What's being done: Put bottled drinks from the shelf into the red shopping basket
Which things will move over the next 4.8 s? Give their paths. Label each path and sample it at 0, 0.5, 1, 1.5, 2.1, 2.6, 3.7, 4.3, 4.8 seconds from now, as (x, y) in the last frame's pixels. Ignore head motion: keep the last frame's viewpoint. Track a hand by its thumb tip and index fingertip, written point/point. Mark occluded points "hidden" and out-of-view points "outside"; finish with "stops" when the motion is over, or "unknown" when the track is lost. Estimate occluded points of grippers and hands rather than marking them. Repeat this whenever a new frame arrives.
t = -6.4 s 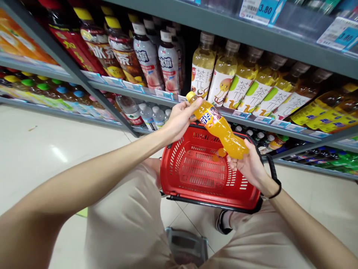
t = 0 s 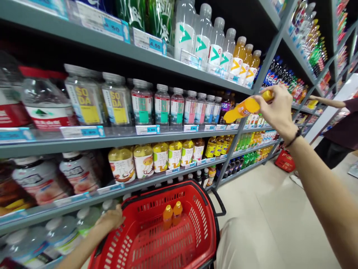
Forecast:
orange soda bottle with yellow cap: (247, 108) (158, 212) (155, 216) (157, 229) (156, 231) (156, 225) (155, 215) (162, 211) (156, 208)
right hand: (255, 96)/(258, 96) (171, 183)/(170, 175) (161, 226)/(148, 244) (166, 237)/(153, 261) (163, 236)/outside (165, 232)/(155, 249) (164, 228)/(161, 240) (174, 219)/(166, 236) (175, 210)/(164, 227)

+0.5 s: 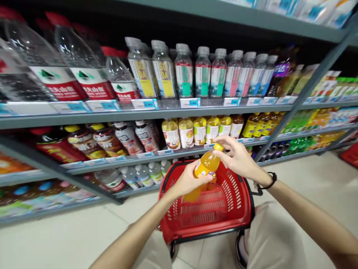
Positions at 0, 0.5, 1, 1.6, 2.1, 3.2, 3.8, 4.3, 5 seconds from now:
orange soda bottle with yellow cap: (202, 173) (198, 176) (200, 186) (199, 187) (199, 183) (198, 175) (203, 173) (199, 170) (197, 167)
left hand: (215, 176)/(212, 163) (210, 174)/(201, 167) (206, 172)/(201, 167) (197, 168)/(198, 163) (193, 161)/(198, 160) (187, 158)/(190, 153) (192, 160)/(191, 154) (183, 153)/(187, 154) (177, 152)/(184, 154)
right hand: (214, 151)/(213, 144) (202, 184)/(193, 193) (206, 193)/(197, 205) (203, 192)/(194, 211) (205, 189)/(198, 198) (205, 187)/(203, 194) (212, 182)/(207, 193) (215, 175)/(206, 186) (212, 185)/(213, 168)

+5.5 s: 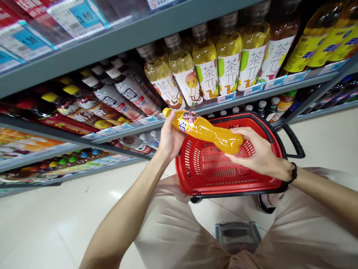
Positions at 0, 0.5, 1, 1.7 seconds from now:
orange soda bottle with yellow cap: (205, 131) (209, 129) (219, 140) (212, 147)
left hand: (176, 109)/(186, 111) (180, 110)/(188, 111) (196, 121)/(205, 128) (193, 114)/(202, 119)
right hand: (228, 156)/(231, 133) (229, 151)/(237, 129) (232, 164)/(235, 135) (235, 171)/(223, 165)

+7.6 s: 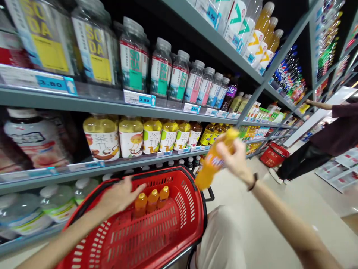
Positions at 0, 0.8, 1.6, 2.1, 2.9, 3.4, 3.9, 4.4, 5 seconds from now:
orange soda bottle with yellow cap: (215, 160) (144, 193) (146, 206) (150, 201) (156, 207) (155, 207) (157, 207) (147, 190) (152, 185)
left hand: (151, 183)/(144, 181) (156, 178)/(152, 176) (158, 203)/(149, 185) (158, 193)/(153, 176) (163, 205)/(161, 187) (163, 201)/(160, 184) (165, 202)/(161, 184) (125, 164)/(133, 168) (121, 167)/(131, 168)
right hand: (204, 153)/(204, 153) (151, 197)/(128, 225) (154, 210)/(138, 227) (158, 209)/(147, 216) (156, 223)/(147, 225) (151, 220)/(142, 225) (156, 220)/(144, 223) (158, 198)/(154, 202) (168, 198)/(167, 180)

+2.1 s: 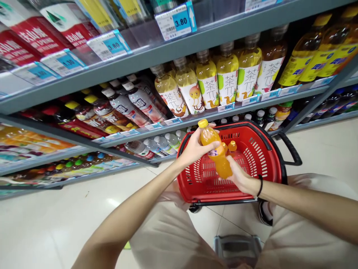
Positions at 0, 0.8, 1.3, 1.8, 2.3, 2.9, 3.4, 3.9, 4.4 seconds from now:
orange soda bottle with yellow cap: (215, 149) (219, 156) (218, 157) (219, 157) (206, 139) (212, 135) (212, 134) (219, 135) (202, 146)
left hand: (221, 144)/(215, 127) (228, 156)/(225, 139) (228, 153)/(223, 136) (230, 154)/(224, 136) (188, 115)/(196, 120) (186, 118)/(196, 120) (186, 117)/(195, 118) (194, 121)/(199, 126) (202, 132)/(195, 138)
right hand: (226, 157)/(217, 160) (225, 167)/(218, 166) (220, 164)/(214, 166) (224, 165)/(215, 165) (223, 149)/(221, 151) (233, 150)/(230, 132) (234, 136)/(233, 140) (240, 137)/(240, 159) (247, 159)/(250, 165)

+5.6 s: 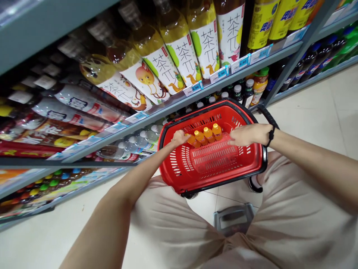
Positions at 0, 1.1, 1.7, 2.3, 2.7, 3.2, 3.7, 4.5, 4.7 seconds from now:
clear soda water bottle with blue label: hidden hidden hidden hidden hidden hidden hidden (190, 135) (198, 142)
left hand: (191, 136)/(185, 139) (169, 130)/(171, 130) (166, 136)/(168, 125) (165, 134)/(166, 125) (164, 133)/(164, 124) (161, 132)/(162, 125) (164, 125)/(161, 120) (193, 140)/(181, 124) (189, 149)/(184, 119)
right hand: (229, 143)/(236, 142) (218, 135)/(217, 139) unknown

